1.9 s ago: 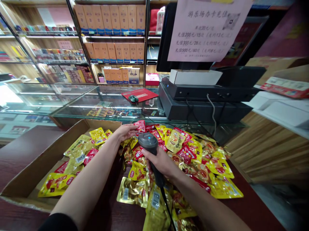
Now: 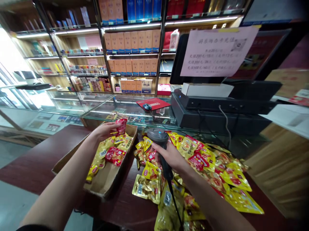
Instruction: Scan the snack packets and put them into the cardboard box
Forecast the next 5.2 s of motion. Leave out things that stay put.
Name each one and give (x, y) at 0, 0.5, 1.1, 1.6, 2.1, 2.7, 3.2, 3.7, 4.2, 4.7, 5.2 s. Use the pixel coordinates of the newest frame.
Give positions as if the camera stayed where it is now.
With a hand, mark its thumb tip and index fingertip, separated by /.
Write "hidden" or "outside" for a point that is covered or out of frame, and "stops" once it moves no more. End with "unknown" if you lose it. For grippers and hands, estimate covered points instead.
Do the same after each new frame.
black handheld barcode scanner: (161, 146) (166, 144) (173, 147) (171, 149) (172, 149) (172, 149) (171, 149) (172, 149) (160, 145) (151, 145) (174, 145)
small red snack packet: (121, 126) (117, 147) stops
yellow snack packet: hidden hidden (149, 142) (153, 138) (157, 140) (156, 139) (156, 139) (155, 139) (126, 130) (120, 135) (114, 139)
left hand: (122, 125)/(121, 124) (141, 129)/(139, 130) (148, 146)/(146, 139) (156, 139)/(154, 137) (161, 141)/(158, 137) (160, 142)/(155, 137) (159, 142)/(155, 137) (159, 142)/(156, 137) (131, 130)/(130, 127) (131, 138)/(129, 138) (151, 165)/(144, 156)
right hand: (152, 143)/(153, 150) (157, 141)/(158, 149) (165, 145)/(166, 149) (164, 146)/(165, 151) (164, 146)/(166, 152) (164, 147)/(166, 154) (163, 147)/(167, 155) (164, 146)/(165, 153) (151, 143)/(152, 150) (142, 143)/(144, 148) (165, 141)/(166, 148)

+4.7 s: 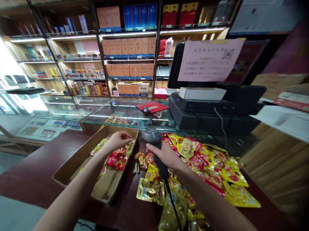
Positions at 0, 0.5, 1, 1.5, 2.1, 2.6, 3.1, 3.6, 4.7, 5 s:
black handheld barcode scanner: (155, 146) (176, 146) (179, 146) (176, 148) (176, 149) (176, 149) (176, 149) (181, 146) (168, 146) (183, 143)
yellow snack packet: (121, 138) (112, 143) stops
gold foil snack packet: (141, 161) (146, 162) (156, 138) (160, 137) (161, 138) (161, 138) (161, 138) (156, 135) (101, 159) (101, 159)
left hand: (134, 141)/(132, 140) (153, 167)/(147, 159) (161, 139)/(158, 135) (164, 140)/(163, 139) (165, 142)/(163, 140) (165, 142)/(163, 140) (164, 143)/(163, 141) (160, 138)/(158, 135) (145, 141)/(145, 138) (157, 159)/(153, 153)
right hand: (147, 145)/(149, 150) (168, 143)/(168, 149) (171, 144)/(172, 149) (168, 145)/(171, 152) (168, 147)/(171, 154) (168, 146)/(171, 154) (168, 146)/(171, 154) (174, 143)/(173, 150) (160, 145)/(161, 149) (175, 140)/(176, 146)

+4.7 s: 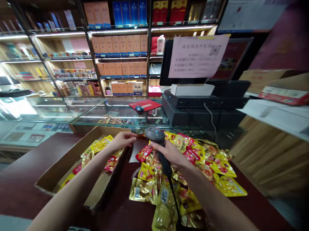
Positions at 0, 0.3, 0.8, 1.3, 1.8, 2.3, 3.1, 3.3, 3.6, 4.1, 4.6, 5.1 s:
black handheld barcode scanner: (158, 144) (173, 139) (168, 143) (165, 146) (165, 147) (164, 146) (168, 144) (168, 145) (165, 146) (172, 142) (173, 141) (170, 142)
red snack packet: (144, 153) (146, 152) (147, 139) (147, 141) (148, 143) (148, 143) (132, 129) (108, 130) (95, 162) stops
gold foil snack packet: hidden hidden (151, 159) (151, 159) (151, 159) (151, 159) (151, 159) (151, 159) (151, 159) (151, 159) (151, 159) (148, 138)
left hand: (137, 140)/(137, 137) (151, 157)/(147, 152) (148, 138)/(147, 137) (151, 140)/(149, 137) (152, 142)/(150, 139) (152, 143)/(150, 140) (137, 129)/(135, 126) (114, 130)/(113, 127) (108, 134)/(106, 130) (158, 146)/(155, 143) (148, 164)/(154, 156) (148, 135)/(151, 137)
right hand: (150, 143)/(152, 147) (166, 137)/(167, 142) (161, 140)/(164, 146) (157, 144)/(161, 150) (157, 145)/(160, 151) (157, 145)/(161, 152) (160, 142)/(159, 145) (159, 142)/(159, 145) (157, 144)/(156, 148) (165, 140)/(162, 143) (166, 139)/(164, 143) (163, 140)/(161, 143)

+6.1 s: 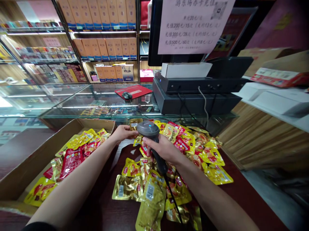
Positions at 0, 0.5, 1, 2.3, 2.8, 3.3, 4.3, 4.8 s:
black handheld barcode scanner: (152, 140) (151, 141) (152, 141) (144, 142) (163, 135) (165, 132) (154, 141) (146, 149)
gold foil snack packet: (137, 126) (138, 129) (138, 129) (77, 139) stops
small yellow snack packet: hidden hidden hidden hidden hidden (138, 134) (131, 127) (130, 126)
left hand: (140, 133)/(138, 133) (142, 136)/(139, 135) (141, 137)/(137, 136) (69, 123)/(71, 117) (141, 128)/(139, 124) (143, 137)/(142, 130) (134, 132)/(133, 130) (133, 128)/(133, 128)
right hand: (142, 139)/(144, 145) (142, 140)/(147, 147) (143, 139)/(148, 148) (134, 141)/(136, 147) (153, 133)/(152, 139) (156, 130)/(155, 135) (145, 139)/(147, 143) (136, 148)/(141, 150)

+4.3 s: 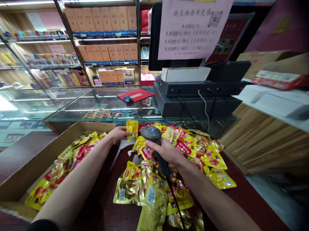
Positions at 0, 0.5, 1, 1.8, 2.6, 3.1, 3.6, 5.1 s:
black handheld barcode scanner: (155, 144) (147, 151) (145, 153) (144, 154) (147, 144) (131, 145) (153, 140) (142, 153)
small yellow snack packet: (132, 130) (132, 129) (132, 132) (132, 132) (110, 123) (70, 145) (81, 141) (81, 141)
small yellow snack packet: (139, 145) (139, 145) (139, 145) (139, 145) (139, 145) (139, 145) (139, 145) (129, 131)
left hand: (135, 135)/(134, 133) (134, 131)/(134, 131) (135, 135)/(135, 134) (136, 134)/(134, 134) (114, 126)/(114, 125) (77, 128)/(81, 126) (138, 135)/(136, 134) (134, 132)/(133, 130)
right hand: (146, 141)/(148, 146) (137, 150)/(142, 153) (137, 152)/(141, 158) (136, 154)/(140, 157) (137, 143)/(140, 150) (119, 145)/(123, 151) (144, 137)/(145, 144) (133, 153)/(137, 156)

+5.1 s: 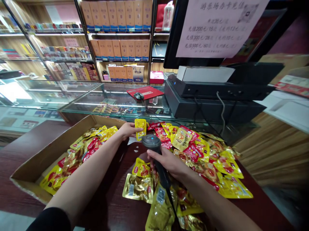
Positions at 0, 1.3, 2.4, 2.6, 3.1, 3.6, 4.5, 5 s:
black handheld barcode scanner: (155, 152) (156, 153) (150, 145) (134, 146) (156, 146) (163, 142) (155, 149) (155, 152)
small yellow snack packet: (141, 129) (141, 124) (96, 115) (85, 136) stops
gold foil snack packet with barcode: (138, 188) (138, 188) (138, 188) (138, 188) (138, 188) (136, 188) (142, 127) (141, 131)
left hand: (146, 129)/(144, 128) (144, 124)/(143, 122) (96, 117)/(95, 114) (83, 119)/(84, 115) (146, 165)/(144, 160) (142, 193)/(148, 179) (145, 125)/(142, 124) (146, 129)/(141, 128)
right hand: (147, 151)/(149, 154) (148, 152)/(150, 159) (137, 147)/(140, 147) (119, 150)/(124, 150) (144, 147)/(146, 149) (154, 142)/(157, 146) (147, 147)/(150, 153) (146, 149)/(149, 152)

